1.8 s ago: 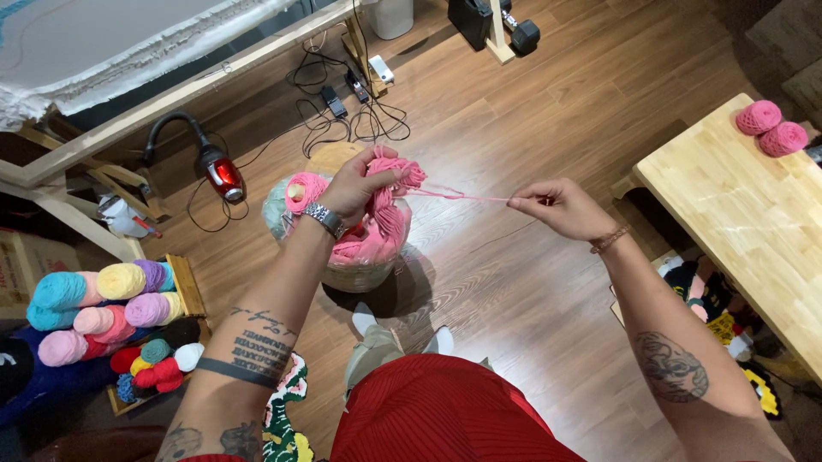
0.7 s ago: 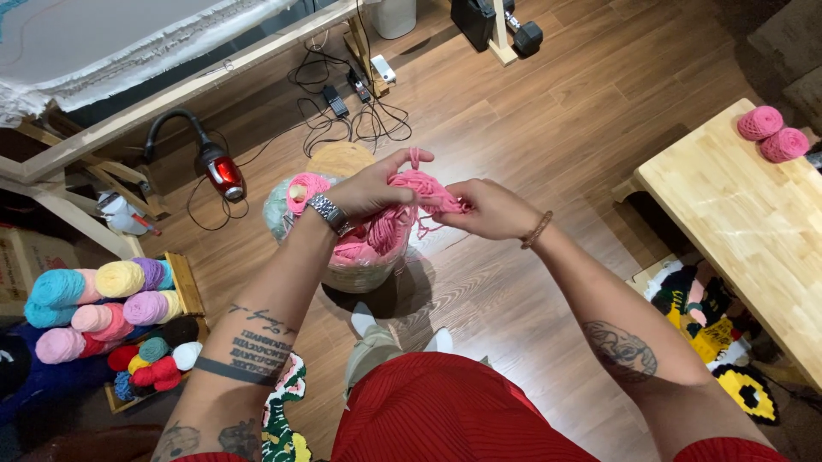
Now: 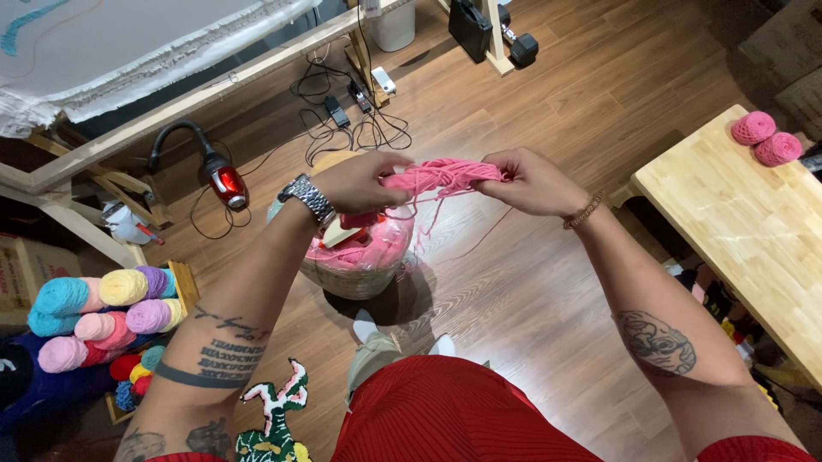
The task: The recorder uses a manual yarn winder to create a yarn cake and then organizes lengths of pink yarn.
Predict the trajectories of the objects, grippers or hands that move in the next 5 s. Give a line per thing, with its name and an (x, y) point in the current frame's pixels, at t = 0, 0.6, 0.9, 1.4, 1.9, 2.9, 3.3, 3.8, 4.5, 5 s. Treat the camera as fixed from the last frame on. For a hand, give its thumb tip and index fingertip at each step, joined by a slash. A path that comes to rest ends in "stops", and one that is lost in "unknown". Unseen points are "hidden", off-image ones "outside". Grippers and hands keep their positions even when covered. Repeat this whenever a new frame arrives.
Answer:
loose bundle of pink yarn: (430, 176) (397, 119) (381, 100) (405, 119) (410, 119) (390, 151) (387, 158) (399, 157) (417, 137) (348, 118)
left hand: (400, 206)/(401, 187) (390, 124)/(401, 118) (368, 92)/(379, 94) (389, 99)/(413, 76) (404, 112)/(389, 126) (413, 129)/(407, 132) (399, 131)/(399, 139) (382, 122)/(404, 134) (420, 150)/(409, 133) (402, 122)/(380, 115)
right hand: (480, 191)/(492, 195) (491, 176)/(484, 172) (486, 188)/(480, 187) (472, 179)/(464, 184) (455, 191)/(447, 193) (437, 192)/(425, 175) (436, 197)/(431, 189) (421, 212)/(434, 152) (466, 153)/(454, 159) (442, 181)/(444, 161)

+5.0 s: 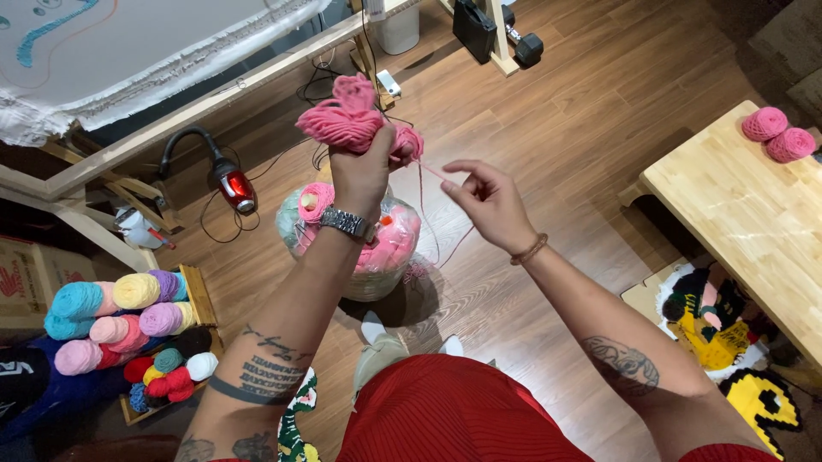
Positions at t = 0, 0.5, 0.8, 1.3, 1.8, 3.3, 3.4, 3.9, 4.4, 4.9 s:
loose bundle of pink yarn: (352, 123) (414, 141) (415, 206) (417, 207) (425, 223) (394, 135) (388, 136) (427, 161) (438, 191) (373, 170)
left hand: (406, 128)/(384, 120) (440, 162)/(416, 175) (431, 129)/(404, 149) (413, 234)/(387, 232) (410, 242)/(402, 234) (387, 114)/(416, 111) (387, 120)/(413, 113) (416, 142)/(443, 142) (448, 223)/(449, 179) (363, 132)/(373, 145)
right hand: (446, 186)/(448, 165) (424, 202)/(422, 191) (423, 204)/(438, 215) (470, 202)/(467, 204) (472, 215)/(465, 218) (449, 191)/(439, 181) (441, 197)/(434, 184) (435, 185)/(442, 171) (447, 196)/(455, 202) (510, 205)/(504, 205)

